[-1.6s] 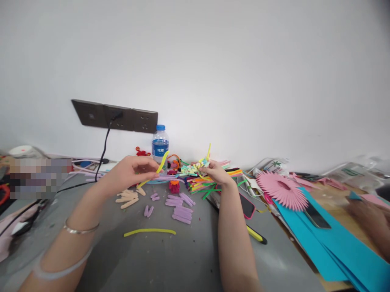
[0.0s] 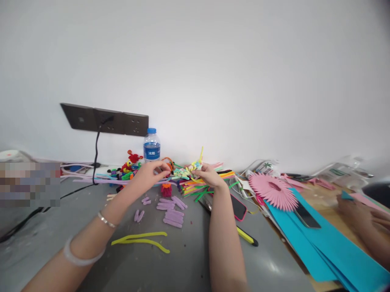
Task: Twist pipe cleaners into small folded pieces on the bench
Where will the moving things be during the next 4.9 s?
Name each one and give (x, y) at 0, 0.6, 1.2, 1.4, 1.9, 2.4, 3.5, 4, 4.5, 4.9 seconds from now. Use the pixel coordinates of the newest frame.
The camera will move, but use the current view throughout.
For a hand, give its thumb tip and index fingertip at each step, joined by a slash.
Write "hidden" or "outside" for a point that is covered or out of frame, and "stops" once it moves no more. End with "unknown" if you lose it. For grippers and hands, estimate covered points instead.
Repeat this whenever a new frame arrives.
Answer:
bundle of pastel pipe cleaners: (190, 170) (196, 165) (196, 165) (196, 164) (194, 163) (193, 161) (192, 162) (191, 162) stops
left hand: (170, 172)/(169, 174) (191, 169)/(189, 165) (193, 164)/(194, 165) (193, 164)/(192, 164) (191, 162)/(190, 163) (188, 165)/(187, 169) (184, 167)/(185, 168) (184, 165)/(183, 166) stops
right hand: (192, 172)/(188, 168) (192, 171)/(190, 168) (190, 169)/(189, 168) (190, 168)/(189, 168) (192, 166)/(189, 163) (196, 159)/(193, 160) (194, 160)/(191, 161) (193, 161)/(189, 162) stops

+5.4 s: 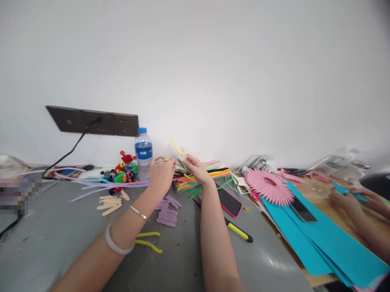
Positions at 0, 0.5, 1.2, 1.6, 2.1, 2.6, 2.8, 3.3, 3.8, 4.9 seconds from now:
bundle of pastel pipe cleaners: (180, 163) (177, 163) (178, 162) (184, 161) (192, 159) (191, 159) (189, 160) (188, 160) (186, 159) (181, 158)
long cream pipe cleaners: hidden hidden hidden hidden (83, 180) (98, 181) stops

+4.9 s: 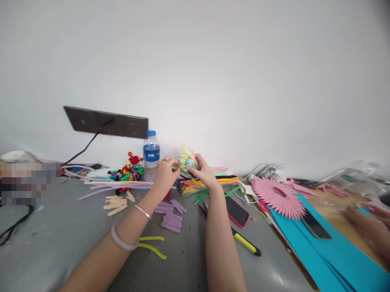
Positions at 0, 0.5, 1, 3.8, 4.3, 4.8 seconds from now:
bundle of pastel pipe cleaners: (188, 162) (188, 164) (186, 164) (182, 167) stops
long cream pipe cleaner: hidden (178, 165) (123, 150) (136, 175) stops
left hand: (178, 167)/(180, 167) (178, 165)/(177, 168) (70, 148)/(63, 151) unknown
right hand: (186, 167)/(188, 160) (185, 171)/(184, 162) (182, 170)/(183, 161) (179, 174)/(180, 166) stops

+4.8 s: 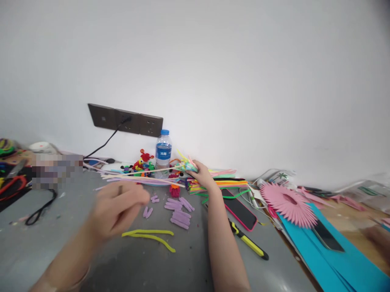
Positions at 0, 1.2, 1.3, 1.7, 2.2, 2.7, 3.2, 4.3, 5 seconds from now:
yellow pipe cleaner: (148, 231) (148, 230) (150, 229) (157, 215) (160, 195) (168, 187) (172, 188) (171, 187) (167, 194)
right hand: (187, 171)/(187, 166) (156, 232)/(154, 233) (159, 233)/(155, 232) (158, 220)/(159, 221) (159, 199)/(158, 198) (162, 189)/(161, 190) (162, 193)/(165, 193) (163, 190)/(162, 189) (161, 205)/(161, 206)

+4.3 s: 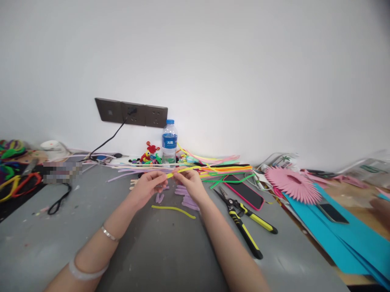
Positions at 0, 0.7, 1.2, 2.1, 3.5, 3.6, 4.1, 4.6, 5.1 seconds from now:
yellow pipe cleaner: (182, 170) (178, 177) (174, 176) (170, 182) (172, 176) (172, 178) (170, 178) (173, 172) (173, 175)
left hand: (168, 175)/(166, 181) (177, 192)/(175, 197) (175, 189)/(173, 193) (167, 173)/(165, 173) (170, 181)/(168, 183) (170, 179)/(168, 180) (168, 173)/(167, 173) (170, 176)/(169, 178) (174, 184)/(173, 183)
right hand: (174, 174)/(173, 174) (174, 186)/(174, 188) (172, 181)/(173, 185) (167, 181)/(165, 182) (171, 177)/(171, 178) (171, 178)/(170, 180) (168, 180)/(165, 178) (172, 175)/(172, 176) (173, 177)/(177, 179)

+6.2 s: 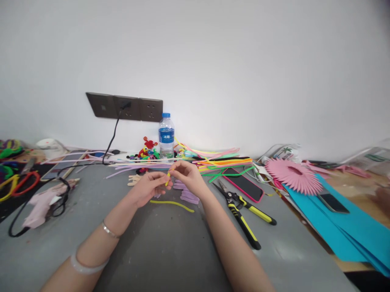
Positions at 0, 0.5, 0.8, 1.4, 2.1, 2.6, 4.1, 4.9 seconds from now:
yellow pipe cleaner: (168, 178) (165, 174) (165, 172) (164, 171) (160, 169) (162, 170) (170, 172) (166, 175)
small folded purple pipe cleaner piece: (158, 193) (158, 193) (158, 193) (158, 193) (158, 193) (158, 193) (159, 192) (163, 176)
left hand: (170, 178)/(169, 181) (167, 172)/(167, 176) (168, 172)/(167, 176) (166, 171)/(165, 174) (160, 168)/(160, 170) (165, 172)/(164, 171) (160, 192)/(159, 195) (167, 173)/(164, 180)
right hand: (169, 172)/(170, 173) (168, 170)/(168, 174) (169, 168)/(169, 171) (167, 171)/(167, 174) (162, 175)/(158, 172) (169, 172)/(165, 172) (170, 175)/(172, 176) (165, 177)/(167, 180)

